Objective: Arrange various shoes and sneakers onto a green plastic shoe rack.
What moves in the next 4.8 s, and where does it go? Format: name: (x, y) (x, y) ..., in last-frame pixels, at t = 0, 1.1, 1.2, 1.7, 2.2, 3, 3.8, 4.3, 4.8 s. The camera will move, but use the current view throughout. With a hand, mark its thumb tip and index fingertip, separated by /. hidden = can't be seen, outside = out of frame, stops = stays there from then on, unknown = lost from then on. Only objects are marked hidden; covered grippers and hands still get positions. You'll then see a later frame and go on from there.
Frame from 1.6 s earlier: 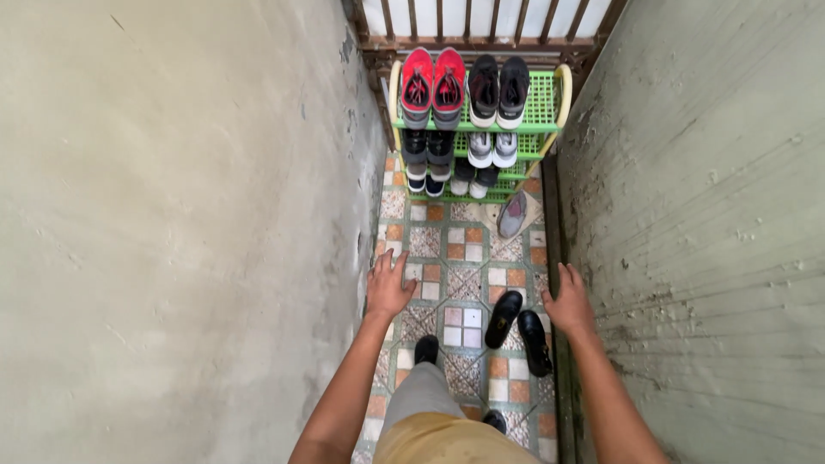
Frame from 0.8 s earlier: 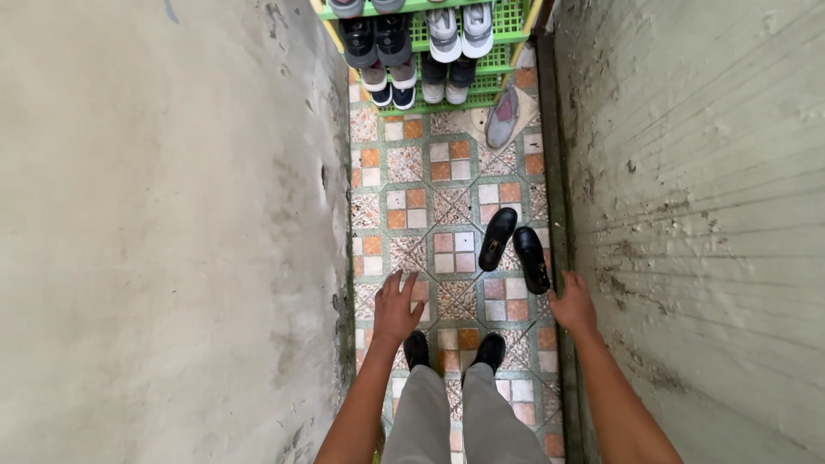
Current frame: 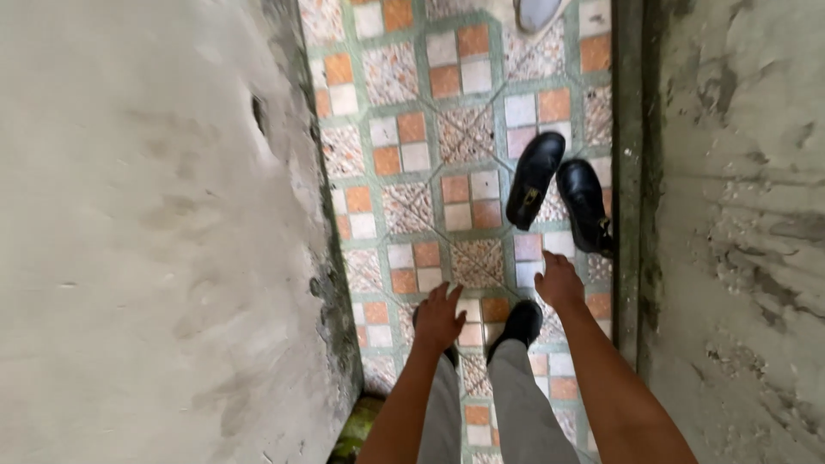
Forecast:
black work boot with yellow tag: (534, 179) (504, 205) (493, 204) (471, 226) (467, 228) (458, 268) (262, 444) outside outside
black work boot with yellow tag: (585, 206) (585, 206) (585, 206) (585, 206) (571, 196) (545, 262) (473, 330) (465, 386) (629, 144)
left hand: (464, 314)/(460, 285) (492, 259)/(498, 227) (496, 251)/(497, 227) (472, 242)/(462, 235) (465, 249)/(454, 245) (454, 293)/(447, 288) outside outside outside
right hand: (539, 274)/(549, 249) (515, 237)/(515, 231) (506, 245)/(505, 236) (547, 246)/(554, 234) (574, 249)/(589, 235) (556, 288)/(566, 287) (462, 433)/(497, 433) outside outside

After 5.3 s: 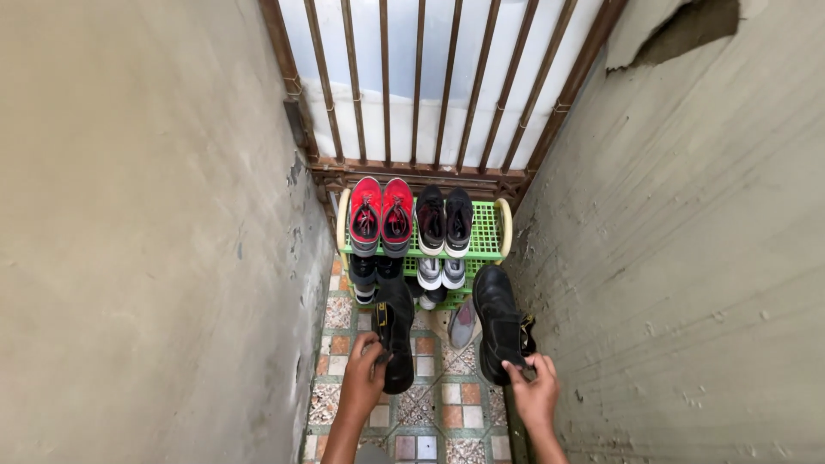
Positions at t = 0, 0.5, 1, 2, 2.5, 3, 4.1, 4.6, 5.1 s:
black work boot with yellow tag: (393, 333) (394, 235) (404, 180) (427, 161) (417, 169) stops
black work boot with yellow tag: (499, 322) (486, 221) (477, 194) (488, 204) (478, 193) (479, 186) (474, 181) (476, 185) (478, 188)
left hand: (387, 358)/(382, 350) (389, 256)/(383, 250) (395, 201)/(392, 192) (415, 188)/(402, 166) (426, 210)/(401, 191) (416, 212)/(401, 195) (405, 210)/(399, 190) (410, 219)/(399, 194) (428, 197)/(396, 178)
right hand: (507, 362)/(525, 365) (486, 247)/(501, 250) (477, 214)/(488, 214) (522, 207)/(516, 214) (505, 188)/(501, 202) (490, 189)/(503, 194) (488, 182)/(497, 188) (491, 188)/(502, 191) (472, 202)/(495, 187)

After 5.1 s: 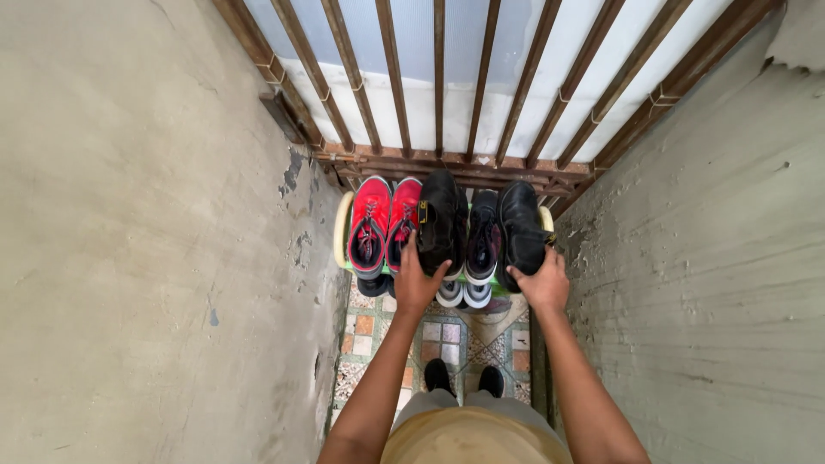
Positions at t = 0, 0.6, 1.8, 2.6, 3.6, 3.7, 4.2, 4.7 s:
black work boot with yellow tag: (440, 222) (441, 215) (489, 213) (493, 213) (523, 208) (529, 206) (547, 196) (539, 196)
black work boot with yellow tag: (523, 233) (521, 223) (544, 226) (507, 236) stops
black and maroon sneaker with white sole: hidden hidden (449, 227) (452, 217) (447, 221) (447, 220) (447, 204) (429, 184)
black and maroon sneaker with white sole: (483, 236) (483, 236) hidden hidden (479, 230) (480, 229) (478, 213) (463, 175)
left hand: (450, 263)/(410, 230) (449, 249)/(413, 230) (498, 262)/(478, 242) (476, 271)/(456, 239) (474, 275)/(472, 257) (472, 272)/(470, 253) (456, 238)/(451, 213) (440, 209)/(430, 185)
right hand: (512, 263)/(548, 244) (516, 263)/(521, 254) (531, 265)/(545, 261) (492, 258)/(511, 233) (540, 230)/(557, 232) (547, 226)/(562, 226) (565, 219)/(579, 221) (556, 219)/(563, 212)

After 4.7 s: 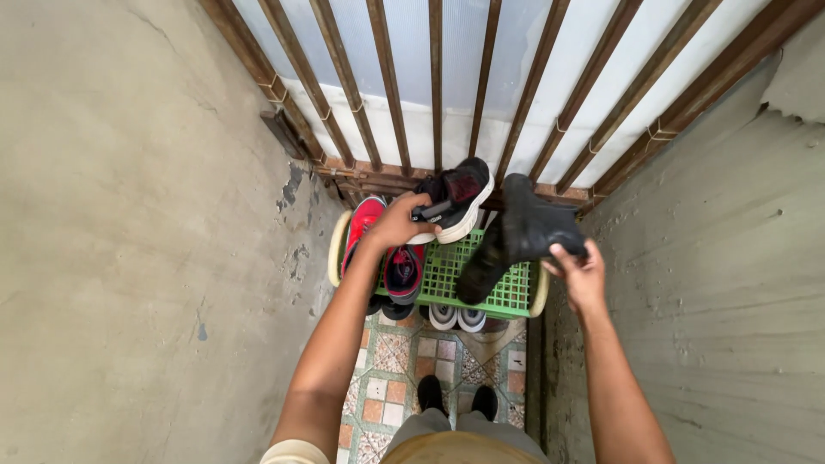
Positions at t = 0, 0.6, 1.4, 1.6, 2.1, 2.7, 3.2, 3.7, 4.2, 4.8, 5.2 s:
black work boot with yellow tag: (538, 223) (508, 215) (441, 230) (441, 230) (441, 230) (453, 231) (450, 240) (457, 249) stops
black work boot with yellow tag: (483, 268) (483, 268) (466, 235) (470, 237) (481, 244) (486, 244) (486, 244) (493, 248) (489, 246) (491, 256) (496, 260)
black and maroon sneaker with white sole: (428, 206) (367, 231) (359, 226) (360, 225) (360, 224) (358, 227) (356, 227) (356, 228) (358, 229) (360, 237) (355, 258)
black and maroon sneaker with white sole: (463, 198) (408, 223) (398, 231) (399, 231) (400, 229) (397, 232) (396, 232) (398, 233) (399, 233) (401, 243) (400, 254)
left hand: (437, 231)/(429, 207) (400, 275)/(395, 256) (391, 279)/(385, 263) (393, 278)/(387, 263) (392, 277)/(388, 261) (394, 279)/(387, 262) (393, 279)/(387, 261) (393, 281)/(387, 263) (394, 280)/(389, 262) (396, 289)/(393, 274) (389, 309)/(384, 294)
right hand: (552, 247)/(560, 241) (511, 237)/(533, 247) (445, 264)/(464, 236) (453, 275)/(471, 260) (486, 283)/(490, 271) (441, 275)/(455, 251) (438, 284)/(433, 264) (477, 276)/(522, 261) (468, 278)/(494, 258) (464, 294)/(502, 275) (469, 315)/(510, 284)

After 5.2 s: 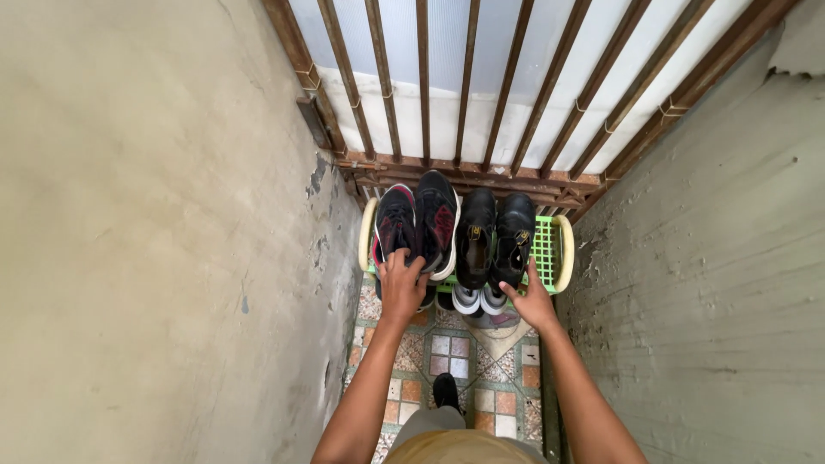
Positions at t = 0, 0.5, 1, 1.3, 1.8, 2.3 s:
black and maroon sneaker with white sole: (396, 227) (371, 328) (379, 441) (386, 455) outside (347, 437)
black and maroon sneaker with white sole: (437, 223) (425, 323) (422, 434) outside (415, 461) (410, 399)
left hand: (427, 276)/(423, 261) (405, 392)/(405, 376) outside/(416, 461) outside outside (342, 463)/(348, 450)
right hand: (500, 283)/(535, 254) (494, 368)/(496, 345) outside outside outside (411, 424)/(411, 413)

